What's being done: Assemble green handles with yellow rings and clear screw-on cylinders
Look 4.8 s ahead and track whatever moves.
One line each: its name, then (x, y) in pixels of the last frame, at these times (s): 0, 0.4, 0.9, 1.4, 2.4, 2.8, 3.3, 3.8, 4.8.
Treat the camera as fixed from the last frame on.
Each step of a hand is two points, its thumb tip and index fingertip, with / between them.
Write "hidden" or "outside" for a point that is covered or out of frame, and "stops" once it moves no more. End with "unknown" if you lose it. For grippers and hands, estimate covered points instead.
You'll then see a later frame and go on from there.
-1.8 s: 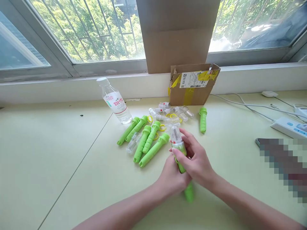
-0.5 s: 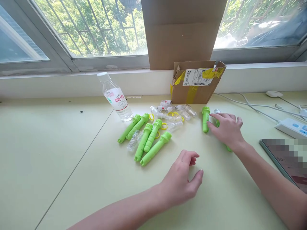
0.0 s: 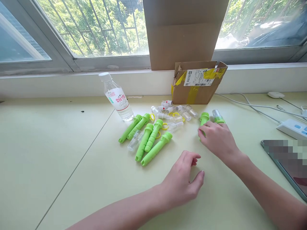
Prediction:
green plastic handle: (203, 124) (201, 142) (182, 148) (178, 145) (178, 145) (179, 145) (186, 146) (184, 146) (188, 147)
yellow ring: (183, 119) (183, 119) (183, 119) (183, 119) (186, 126) (192, 134) (200, 132) (203, 134) (203, 138)
left hand: (202, 175)/(202, 162) (196, 167)/(197, 159) (178, 162)/(185, 149) (181, 158)/(183, 146) (182, 158)/(183, 146) (178, 157)/(184, 146) (178, 162)/(192, 149) (176, 160)/(191, 147) (178, 160)/(194, 149)
right hand: (200, 130)/(201, 134) (197, 136)/(196, 131) (193, 130)/(189, 129) (189, 128)/(184, 122) (188, 128)/(190, 132) (195, 131)/(196, 137) (204, 128)/(202, 132) (206, 127)/(205, 128) (202, 129)/(196, 136)

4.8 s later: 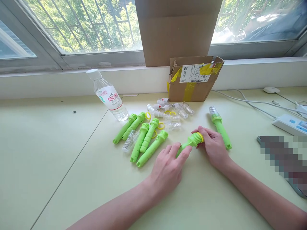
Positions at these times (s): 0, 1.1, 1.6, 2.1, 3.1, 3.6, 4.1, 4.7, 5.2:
yellow ring: (200, 137) (196, 134) (196, 134) (196, 134) (195, 133) stops
left hand: (175, 160)/(190, 148) (175, 161)/(190, 149) (176, 163)/(192, 148) (178, 159)/(190, 146) (178, 158)/(189, 146) (179, 156)/(186, 143) (179, 156)/(186, 142) (180, 154)/(185, 143) (182, 150)/(182, 142)
right hand: (199, 128)/(192, 135) (199, 130)/(186, 130) (199, 132)/(186, 129) (198, 137)/(190, 126) (193, 139)/(188, 128) (190, 140)/(188, 127) (188, 140)/(196, 135) (187, 142)/(197, 136) (187, 143)/(198, 136)

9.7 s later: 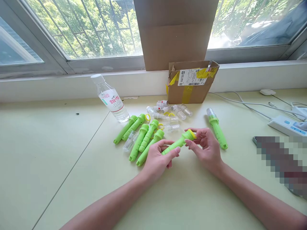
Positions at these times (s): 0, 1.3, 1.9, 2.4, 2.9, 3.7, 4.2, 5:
left hand: (182, 148)/(176, 145) (180, 146)/(179, 153) (178, 145)/(178, 146) (178, 144)/(178, 149) (182, 149)/(176, 148) (179, 146)/(176, 149) (181, 150)/(179, 149) (181, 149)/(179, 156)

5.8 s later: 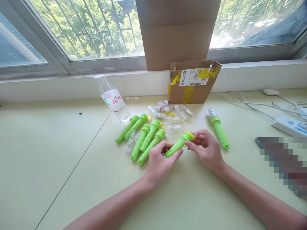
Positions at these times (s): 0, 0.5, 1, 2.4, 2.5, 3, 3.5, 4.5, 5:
left hand: (182, 150)/(177, 150) (182, 149)/(176, 150) (182, 148)/(177, 150) (180, 145)/(180, 156) (182, 147)/(180, 154) (182, 147)/(180, 157) (185, 151)/(181, 150) (181, 146)/(179, 159) (180, 145)/(179, 158)

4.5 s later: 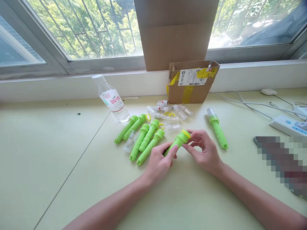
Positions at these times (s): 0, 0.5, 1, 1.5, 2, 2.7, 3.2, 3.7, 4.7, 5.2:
left hand: (180, 146)/(178, 159) (179, 145)/(178, 158) (183, 150)/(179, 154) (183, 150)/(180, 155) (181, 148)/(177, 162) (183, 151)/(174, 155) (182, 149)/(180, 157) (182, 149)/(178, 155) stops

